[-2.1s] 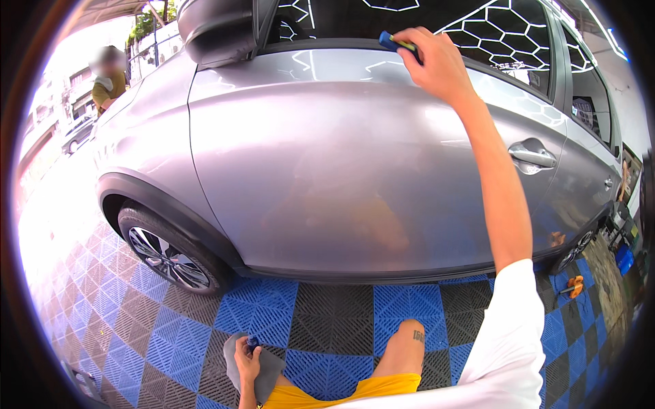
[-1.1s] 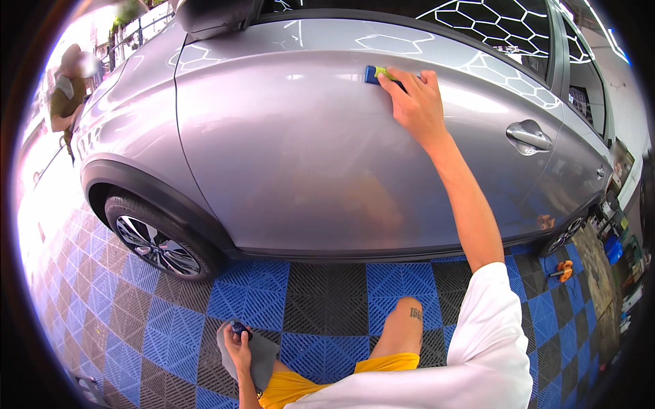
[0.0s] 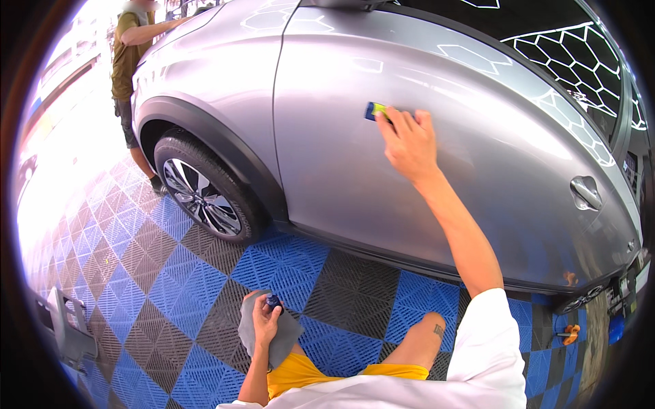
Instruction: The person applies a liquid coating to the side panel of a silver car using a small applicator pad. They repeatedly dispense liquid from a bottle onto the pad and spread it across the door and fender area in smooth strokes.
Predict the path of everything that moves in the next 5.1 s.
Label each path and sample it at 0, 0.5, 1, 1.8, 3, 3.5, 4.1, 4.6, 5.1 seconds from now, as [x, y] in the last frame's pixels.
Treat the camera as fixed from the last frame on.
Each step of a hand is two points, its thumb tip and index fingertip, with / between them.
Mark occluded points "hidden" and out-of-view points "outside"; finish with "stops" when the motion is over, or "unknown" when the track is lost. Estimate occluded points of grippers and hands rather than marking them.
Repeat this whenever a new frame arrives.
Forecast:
blue and green applicator pad: [383, 113] [282, 103] [284, 101] [488, 45] [388, 104] [395, 126] [396, 98] [443, 88] [514, 96]
right hand: [391, 128]/[386, 115] [282, 118]/[285, 114] [288, 117]/[291, 109] [497, 48]/[490, 43] [390, 122]/[390, 110] [396, 140]/[398, 131] [392, 111]/[398, 103] [434, 95]/[439, 91] [501, 93]/[505, 91]

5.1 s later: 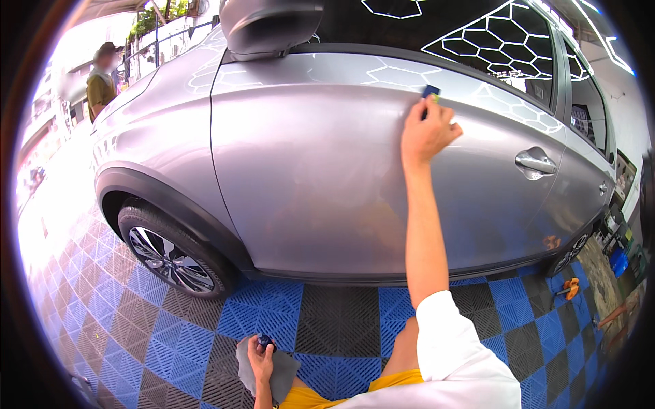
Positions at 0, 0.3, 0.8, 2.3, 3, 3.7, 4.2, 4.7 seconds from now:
blue and green applicator pad: [430, 98] [334, 63] [461, 80] [460, 92] [477, 118] [444, 131] [506, 153] [301, 139]
right hand: [416, 100]/[420, 96] [336, 76]/[341, 76] [461, 82]/[462, 83] [455, 100]/[456, 99] [472, 124]/[473, 127] [445, 138]/[447, 139] [499, 153]/[503, 155] [296, 151]/[299, 144]

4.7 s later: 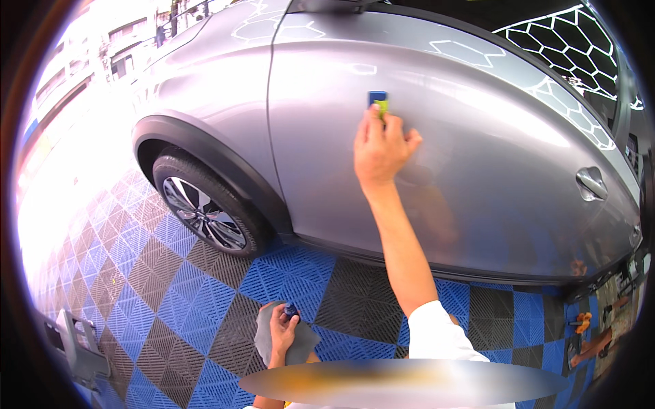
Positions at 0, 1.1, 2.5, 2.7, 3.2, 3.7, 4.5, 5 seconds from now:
blue and green applicator pad: [379, 105] [570, 168] [587, 137] [584, 116] [583, 105] [505, 52] [568, 98] [491, 54]
small dark blue bottle: [290, 313] [269, 312] [285, 309] [289, 310] [288, 311] [287, 310] [277, 308] [286, 310]
left hand: [297, 316]/[289, 306] [275, 314]/[267, 304] [294, 314]/[285, 302] [299, 315]/[287, 304] [298, 315]/[285, 304] [295, 313]/[284, 302] [283, 310]/[272, 298] [294, 313]/[285, 303]
right hand: [371, 117]/[375, 110] [564, 167]/[565, 168] [582, 138]/[584, 136] [584, 119]/[584, 117] [589, 112]/[582, 105] [517, 55]/[506, 50] [570, 100]/[569, 100] [487, 61]/[489, 58]

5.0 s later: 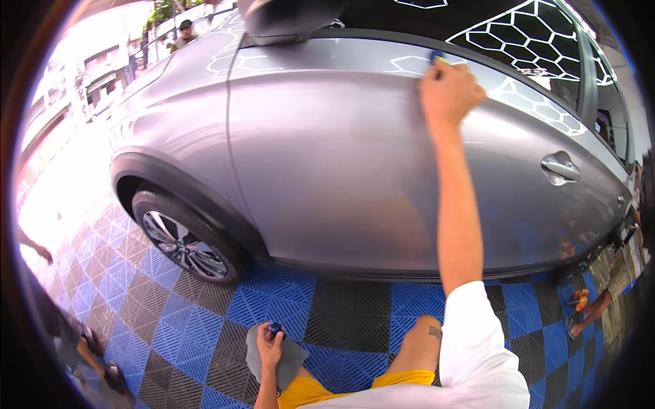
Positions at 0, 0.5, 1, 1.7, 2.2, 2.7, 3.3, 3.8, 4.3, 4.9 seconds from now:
blue and green applicator pad: [438, 61] [252, 59] [524, 100] [295, 63] [370, 81] [547, 133] [270, 96] [274, 111] [529, 153] [419, 132]
small dark blue bottle: [273, 331] [280, 331] [270, 330] [287, 330] [277, 331] [270, 329] [282, 331] [276, 329] [267, 331] [278, 335]
right hand: [434, 69]/[436, 66] [236, 76]/[242, 67] [521, 104]/[523, 104] [286, 80]/[292, 71] [364, 94]/[367, 94] [543, 135]/[544, 135] [262, 111]/[265, 104] [264, 132]/[269, 120] [524, 158]/[528, 153] [410, 143]/[416, 134]

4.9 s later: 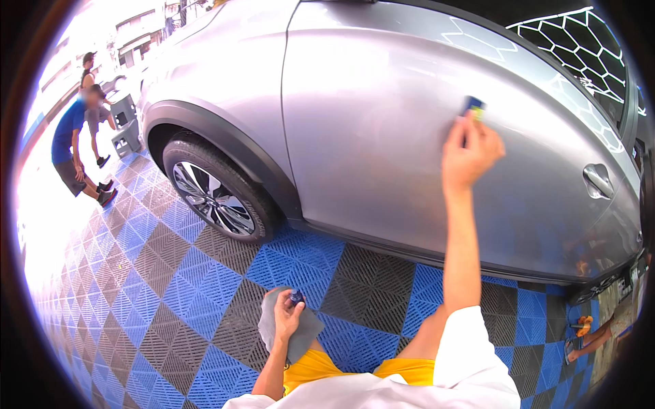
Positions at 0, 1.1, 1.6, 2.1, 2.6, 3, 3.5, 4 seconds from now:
blue and green applicator pad: [473, 110] [575, 162] [545, 206] [374, 320] [376, 319] stops
small dark blue bottle: [295, 300] [282, 296] [280, 298] [329, 302] [365, 301] [375, 301] [373, 310] [376, 303]
left hand: [303, 303]/[294, 292] [288, 298]/[280, 289] [290, 302]/[281, 290] [336, 313]/[332, 295] [358, 308]/[367, 290] [364, 308]/[379, 294] [365, 318]/[382, 306] [367, 309]/[381, 296]
right hand: [462, 120]/[469, 112] [571, 163]/[572, 164] [540, 212]/[547, 209] [381, 320]/[377, 313] [384, 318]/[378, 308] stops

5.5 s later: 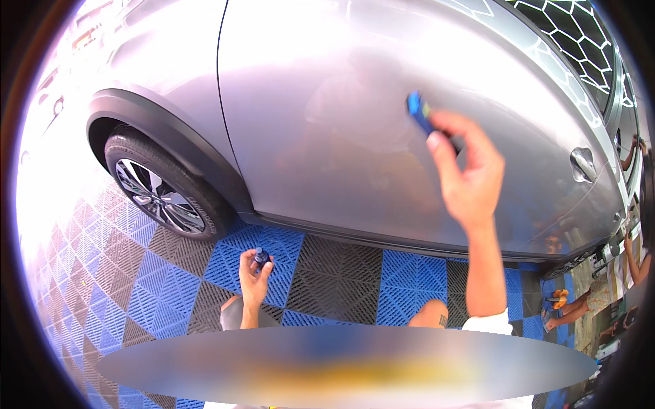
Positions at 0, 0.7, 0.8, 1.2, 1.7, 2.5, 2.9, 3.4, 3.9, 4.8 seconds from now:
blue and green applicator pad: [428, 119] [419, 55] [420, 61] [384, 160] [373, 187] [255, 177] [233, 94] [263, 25] [392, 41] [319, 186]
small dark blue bottle: [261, 259] [243, 259] [242, 260] [242, 266] [244, 268] [247, 265] [250, 262] [248, 259] [244, 259] [247, 265]
left hand: [270, 263]/[259, 253] [251, 262]/[238, 253] [251, 263]/[237, 254] [252, 270]/[238, 259] [255, 271]/[239, 261] [258, 267]/[243, 258] [260, 264]/[246, 256] [259, 262]/[244, 252] [254, 263]/[240, 254] [256, 267]/[242, 256]
right hand: [437, 137]/[435, 121] [434, 69]/[425, 61] [434, 76]/[426, 69] [390, 172]/[387, 166] [377, 198]/[373, 192] [257, 187]/[257, 180] [241, 109]/[234, 98] [276, 38]/[267, 32] [398, 56]/[390, 49] [320, 196]/[320, 192]

